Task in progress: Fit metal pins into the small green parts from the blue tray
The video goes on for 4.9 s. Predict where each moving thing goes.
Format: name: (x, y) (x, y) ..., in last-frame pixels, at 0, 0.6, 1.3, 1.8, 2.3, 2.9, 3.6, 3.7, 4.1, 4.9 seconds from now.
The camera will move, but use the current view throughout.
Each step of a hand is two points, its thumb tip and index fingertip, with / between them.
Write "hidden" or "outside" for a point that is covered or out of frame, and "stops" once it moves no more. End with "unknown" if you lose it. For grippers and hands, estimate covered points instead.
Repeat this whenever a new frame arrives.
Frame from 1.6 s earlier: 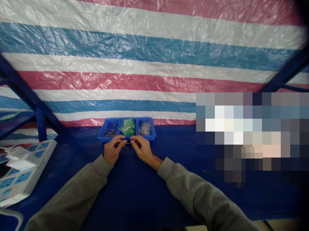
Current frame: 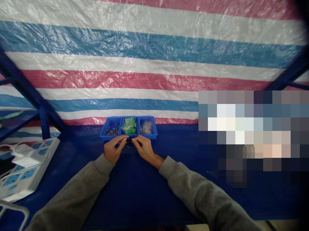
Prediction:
left hand: (125, 141)/(127, 137) (126, 140)/(127, 138) (126, 141)/(126, 137) (127, 141)/(126, 138) (127, 141)/(128, 140) (120, 138)/(123, 132) (122, 136)/(124, 131) (123, 137)/(126, 134) (124, 140)/(128, 138) (128, 141)/(128, 140)
right hand: (133, 141)/(132, 145) (136, 139)/(133, 141) (135, 141)/(131, 139) (131, 143)/(130, 143) (135, 139)/(132, 140) (137, 139)/(132, 137) (128, 148)/(131, 144) (129, 149)/(131, 145) (131, 146)/(132, 146) (133, 141)/(133, 142)

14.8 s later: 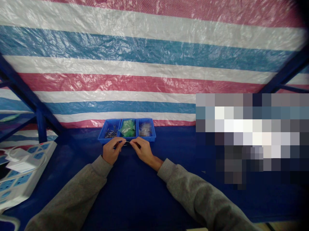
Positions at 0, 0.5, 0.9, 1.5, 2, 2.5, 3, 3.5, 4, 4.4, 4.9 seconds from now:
right hand: (132, 143)/(130, 145) (133, 144)/(130, 146) (133, 143)/(130, 144) (133, 142)/(131, 144) (133, 143)/(132, 145) (132, 143)/(135, 149) (134, 142)/(134, 146) (133, 143)/(130, 142) (131, 144)/(128, 142) (134, 141)/(132, 141) (132, 143)/(130, 143)

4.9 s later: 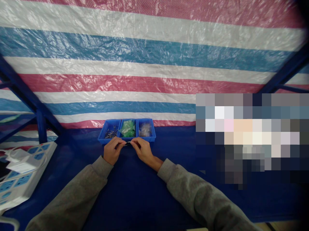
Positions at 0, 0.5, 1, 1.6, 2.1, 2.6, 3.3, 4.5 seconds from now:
left hand: (125, 143)/(125, 144) (124, 144)/(126, 145) (124, 144)/(126, 145) (124, 145)/(126, 146) (125, 145)/(126, 143) (112, 135)/(111, 133) (125, 145)/(119, 145) (124, 145)/(123, 146)

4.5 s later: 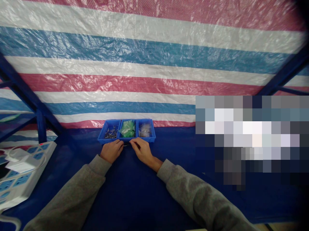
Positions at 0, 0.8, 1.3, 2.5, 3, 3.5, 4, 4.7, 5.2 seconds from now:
left hand: (124, 146)/(123, 146) (124, 144)/(126, 142) (123, 143)/(124, 142) (125, 144)/(125, 143) (122, 143)/(123, 143) (123, 142)/(126, 137) (126, 144)/(124, 140) stops

